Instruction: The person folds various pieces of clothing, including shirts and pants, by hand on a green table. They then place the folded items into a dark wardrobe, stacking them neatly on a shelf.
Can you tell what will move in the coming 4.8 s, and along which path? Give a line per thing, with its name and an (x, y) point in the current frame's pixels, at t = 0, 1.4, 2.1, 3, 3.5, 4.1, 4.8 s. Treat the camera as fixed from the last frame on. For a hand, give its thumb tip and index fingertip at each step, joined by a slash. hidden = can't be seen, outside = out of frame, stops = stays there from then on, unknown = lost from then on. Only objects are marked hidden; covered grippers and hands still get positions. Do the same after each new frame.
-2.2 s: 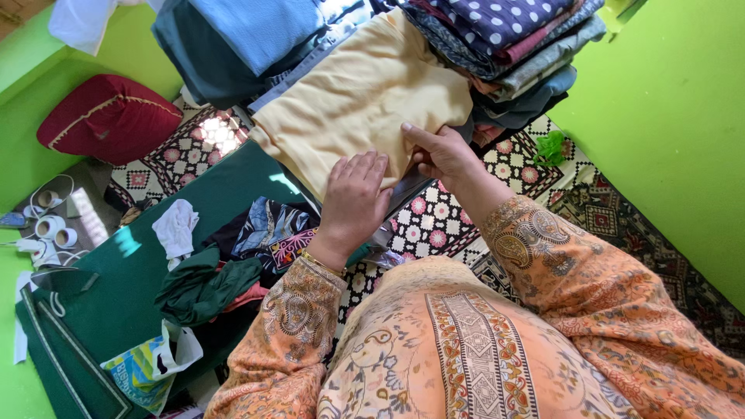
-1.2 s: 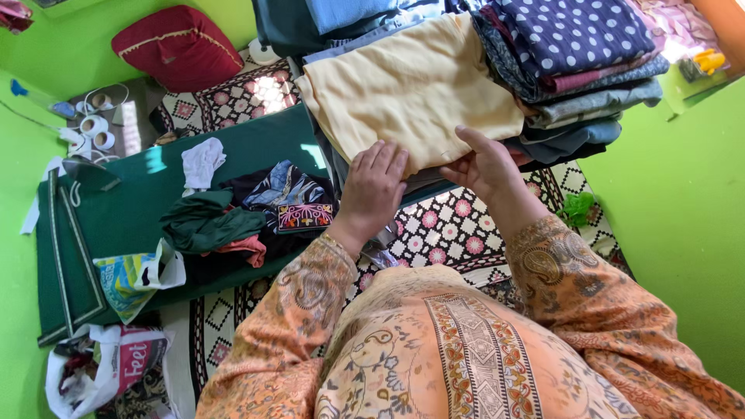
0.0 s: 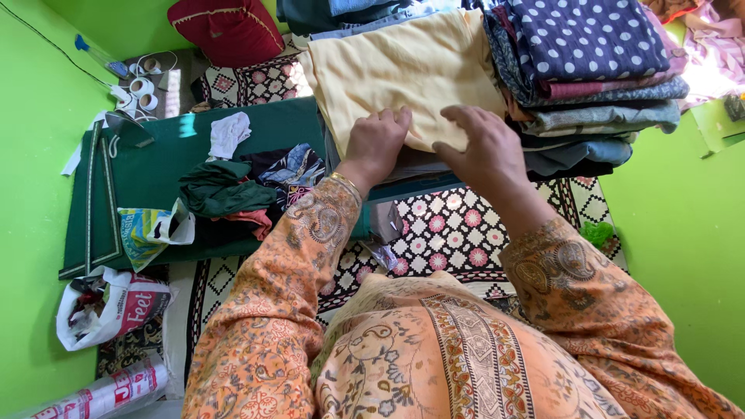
folded pale yellow garment: (402, 79) (213, 354) outside outside hidden hidden hidden
left hand: (393, 129)/(402, 106) outside outside unknown
right hand: (434, 146)/(446, 111) (197, 376)/(175, 363) outside unknown

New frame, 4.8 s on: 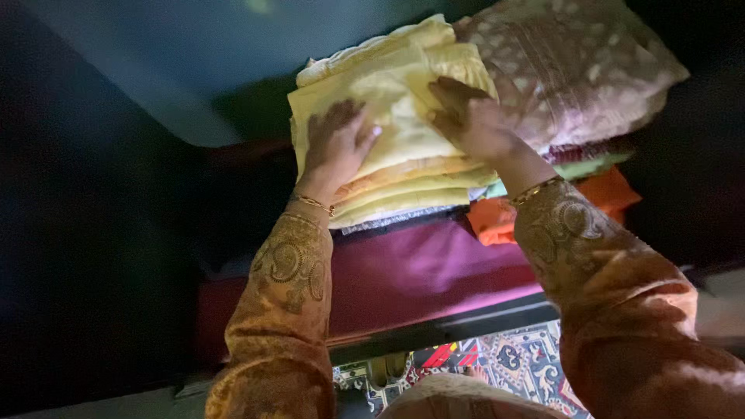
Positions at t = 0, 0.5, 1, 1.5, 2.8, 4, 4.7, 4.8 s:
folded pale yellow garment: (393, 111) (335, 65) stops
left hand: (376, 132)/(364, 103) (457, 171)/(459, 156) (715, 304)/(713, 295) outside unknown
right hand: (436, 112)/(445, 103) (536, 188)/(536, 171) (718, 309)/(707, 292) outside unknown

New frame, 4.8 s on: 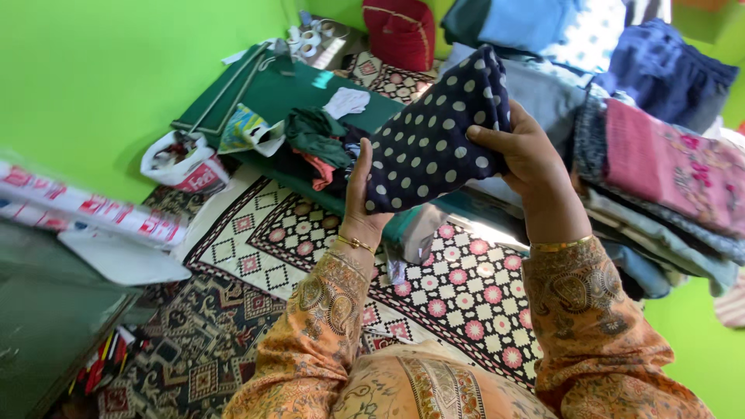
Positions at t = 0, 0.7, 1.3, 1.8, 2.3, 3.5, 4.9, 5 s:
navy polka dot garment: (440, 134) outside outside outside outside outside hidden hidden
left hand: (364, 139)/(400, 127) outside outside unknown
right hand: (472, 128)/(472, 95) (14, 322)/(3, 297) outside outside outside outside outside outside/(8, 355)

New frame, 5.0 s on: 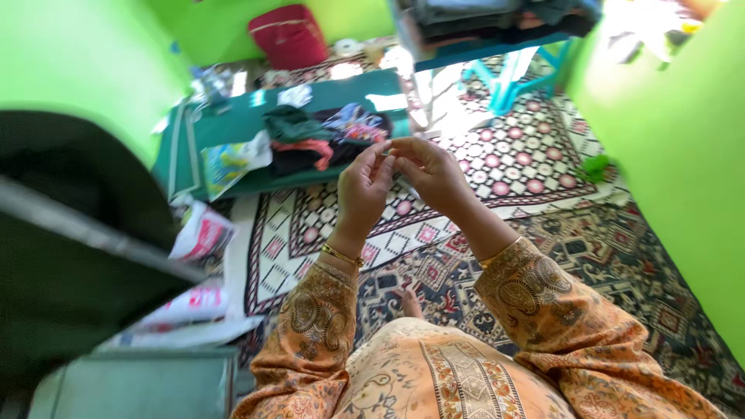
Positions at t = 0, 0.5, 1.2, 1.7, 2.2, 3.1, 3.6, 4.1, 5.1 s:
pink embroidered garment: hidden outside outside outside outside (382, 55) (256, 284) outside outside
left hand: (392, 158)/(389, 142) (491, 63)/(500, 54) outside outside outside (377, 86)/(358, 76) (238, 383)/(204, 384) outside unknown
right hand: (397, 161)/(393, 145) (497, 70)/(494, 57) outside outside outside outside (291, 220)/(268, 221) outside unknown

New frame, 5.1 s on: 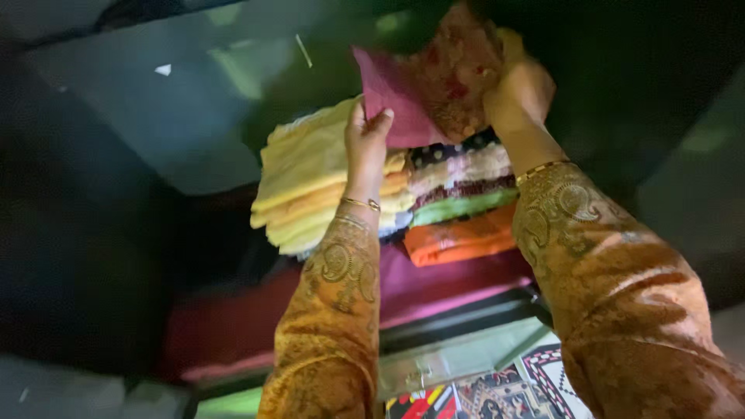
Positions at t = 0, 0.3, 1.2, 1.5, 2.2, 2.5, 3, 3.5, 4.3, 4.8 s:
left hand: (391, 112)/(382, 94) (400, 130)/(384, 100) (472, 186)/(475, 169) (585, 234)/(591, 218) outside outside unknown
right hand: (487, 76)/(503, 34) (467, 111)/(470, 103) (484, 200)/(480, 181) (607, 252)/(597, 230) outside outside unknown

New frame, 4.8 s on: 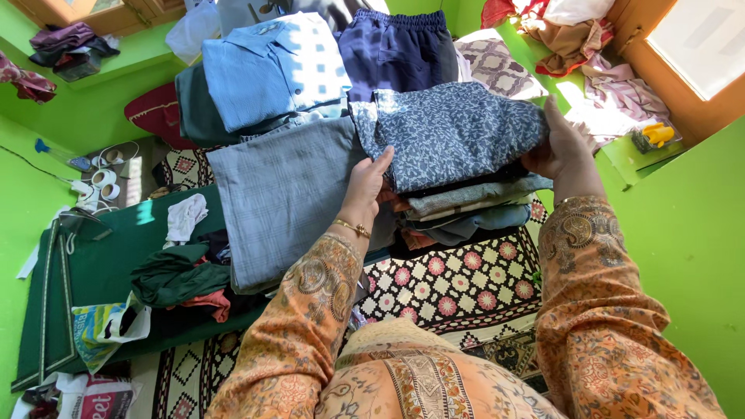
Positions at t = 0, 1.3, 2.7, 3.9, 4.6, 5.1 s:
blue-grey leaf print garment: (454, 134) (131, 394) hidden hidden hidden hidden
left hand: (390, 148)/(393, 160) outside unknown
right hand: (548, 95)/(532, 111) outside unknown

